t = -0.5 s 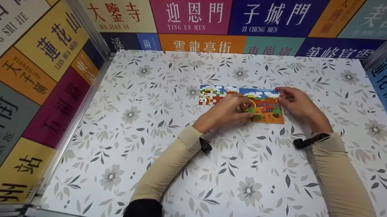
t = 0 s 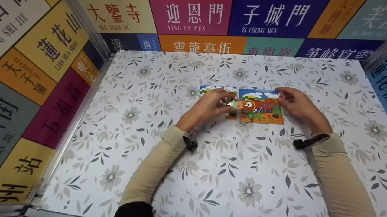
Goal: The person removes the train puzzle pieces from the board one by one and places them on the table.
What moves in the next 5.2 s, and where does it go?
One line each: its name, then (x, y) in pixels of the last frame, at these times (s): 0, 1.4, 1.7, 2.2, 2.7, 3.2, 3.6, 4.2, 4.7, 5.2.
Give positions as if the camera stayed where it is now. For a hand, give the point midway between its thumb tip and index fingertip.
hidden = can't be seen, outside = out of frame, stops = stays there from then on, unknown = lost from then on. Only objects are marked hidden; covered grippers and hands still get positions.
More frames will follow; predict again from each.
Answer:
orange and green puzzle piece: (239, 105) (214, 113) (214, 114) (214, 114) hidden hidden hidden (213, 114) stops
left hand: (239, 101) (220, 111) (219, 112) (221, 112) (234, 110) (247, 111) (255, 112) (257, 114) (257, 110) (257, 108)

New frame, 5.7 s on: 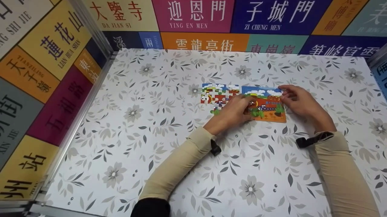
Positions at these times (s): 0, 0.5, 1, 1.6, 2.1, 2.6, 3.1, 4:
green corner puzzle piece: (250, 113) (251, 112) (252, 108) (239, 99) (221, 101) (212, 107) (207, 111) (206, 111)
left hand: (259, 107) (259, 106) (258, 104) (241, 94) (223, 95) (214, 101) (210, 107) (208, 109)

